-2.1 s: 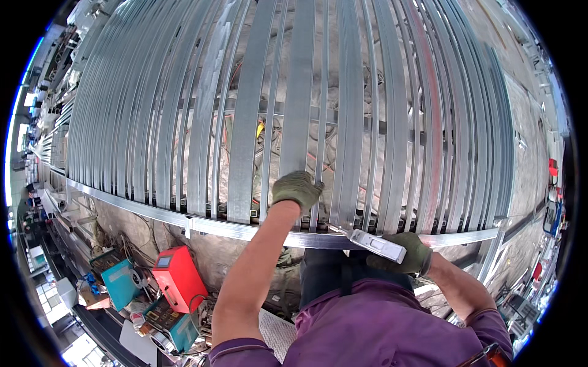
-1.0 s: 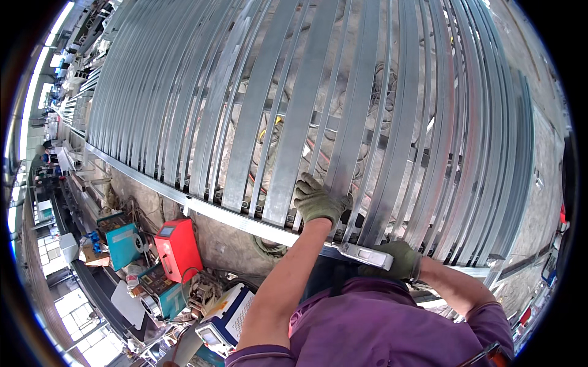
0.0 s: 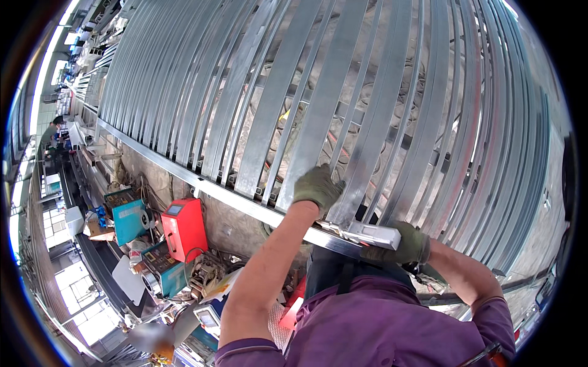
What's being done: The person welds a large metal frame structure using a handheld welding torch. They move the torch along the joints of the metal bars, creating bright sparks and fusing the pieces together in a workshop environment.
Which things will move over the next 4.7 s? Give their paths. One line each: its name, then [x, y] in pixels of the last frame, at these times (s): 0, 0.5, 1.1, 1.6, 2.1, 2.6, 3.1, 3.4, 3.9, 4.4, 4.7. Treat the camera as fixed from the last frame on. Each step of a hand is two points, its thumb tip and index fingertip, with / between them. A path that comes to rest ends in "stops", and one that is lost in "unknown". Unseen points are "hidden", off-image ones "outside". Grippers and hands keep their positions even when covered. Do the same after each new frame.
silver handheld welding torch: [372, 235] [358, 227] [356, 231] [358, 231] [359, 232] [362, 233] [372, 235] [360, 229] [337, 210] [330, 215] [325, 213]
left hand: [346, 186]/[322, 162] [326, 183]/[314, 141] [327, 184]/[315, 140] unknown
right hand: [367, 256]/[370, 244] [353, 246]/[353, 234] [352, 251]/[352, 235] [353, 253]/[352, 236] [352, 253]/[355, 240] [356, 254]/[364, 244] [365, 255]/[371, 241] [352, 251]/[356, 238] [330, 232]/[330, 217] [323, 235]/[329, 226] [317, 232]/[321, 222]

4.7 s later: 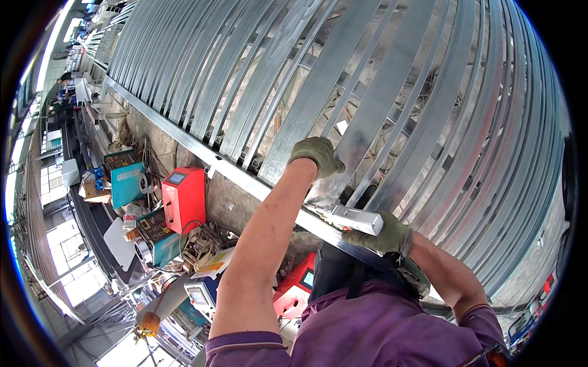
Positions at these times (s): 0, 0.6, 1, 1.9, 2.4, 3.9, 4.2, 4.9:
silver handheld welding torch: [355, 218] [351, 220] [351, 221] [353, 222] [355, 223] [361, 227] [362, 227] [365, 229]
right hand: [346, 240]/[346, 226] [343, 241]/[345, 229] [344, 242]/[346, 230] [345, 243]/[346, 229] [348, 243]/[349, 229] [354, 247]/[355, 233] stops

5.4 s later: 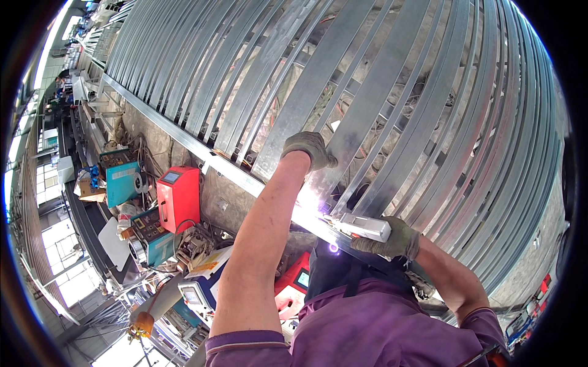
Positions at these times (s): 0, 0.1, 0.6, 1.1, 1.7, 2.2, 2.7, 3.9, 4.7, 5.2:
silver handheld welding torch: [363, 227] [363, 227] [365, 229] [368, 230] [373, 237] [367, 242] [344, 229] [330, 210] [331, 212] [334, 214]
left hand: [333, 165]/[314, 153] [333, 166]/[314, 153] [335, 162]/[312, 154] [335, 163]/[312, 153] [333, 162]/[306, 151] [335, 158]/[314, 154] [320, 150]/[308, 149] stops
right hand: [355, 248]/[356, 232] [356, 248]/[357, 232] [358, 250]/[358, 234] [360, 253]/[358, 235] [365, 258]/[372, 246] [354, 262]/[363, 248] [328, 249]/[341, 237] [318, 233]/[329, 221] [319, 233]/[331, 223] [323, 235]/[337, 225]

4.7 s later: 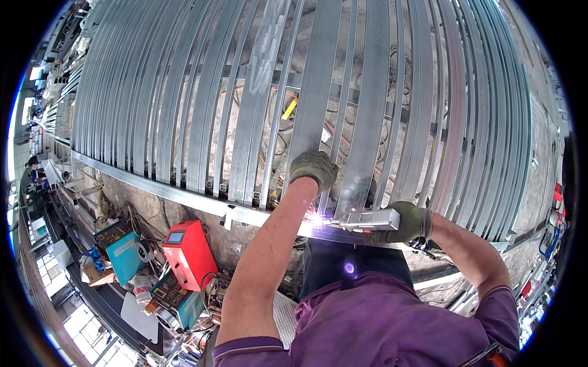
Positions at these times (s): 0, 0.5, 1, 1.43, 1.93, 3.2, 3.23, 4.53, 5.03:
silver handheld welding torch: [371, 220] [374, 221] [376, 222] [389, 228] [363, 213] [333, 212] [333, 212] [340, 213] [345, 213]
left hand: [336, 165]/[321, 167] [336, 166]/[321, 168] [336, 166]/[321, 168] [316, 153]/[298, 156] [307, 167]/[286, 164] [309, 168]/[284, 168] [308, 168]/[284, 167] [260, 155]/[252, 157] [197, 179]/[179, 188]
right hand: [371, 244]/[372, 230] [374, 244]/[377, 230] [378, 246]/[381, 230] [383, 253]/[387, 235] [358, 241]/[357, 220] [331, 239]/[329, 221] [331, 239]/[330, 221] [338, 237]/[340, 221] [342, 238]/[343, 220]

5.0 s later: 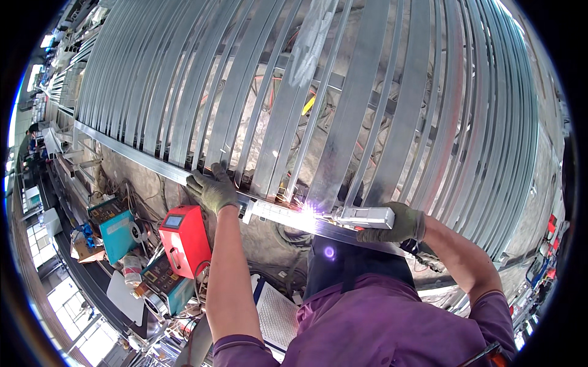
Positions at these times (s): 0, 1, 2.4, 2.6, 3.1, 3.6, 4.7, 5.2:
silver handheld welding torch: [367, 217] [372, 219] [377, 220] [378, 220] [380, 221] [382, 221] [395, 226] [392, 238]
right hand: [363, 242]/[362, 224] [368, 244]/[363, 222] [374, 246]/[372, 227] [375, 246]/[374, 227] [377, 245]/[375, 227] [379, 246]/[377, 229] [391, 250]/[391, 235] [381, 260]/[383, 242]

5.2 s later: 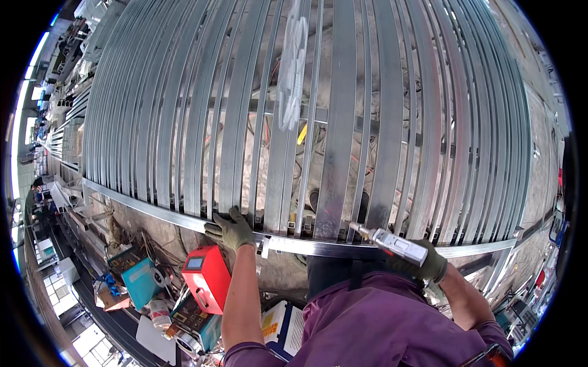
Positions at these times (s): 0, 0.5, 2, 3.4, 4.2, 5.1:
silver handheld welding torch: [398, 246] [366, 243] [344, 234] [348, 234] [355, 239] [353, 236]
left hand: [233, 209]/[212, 215] [314, 191]/[298, 195] [308, 192]/[299, 192] [306, 202]/[301, 196] [309, 194]/[299, 191] [269, 186]/[259, 192]
right hand: [391, 268]/[390, 251] [364, 263]/[364, 246] [345, 257]/[350, 242] [349, 256]/[354, 245] [354, 260]/[361, 246] [348, 261]/[348, 245]

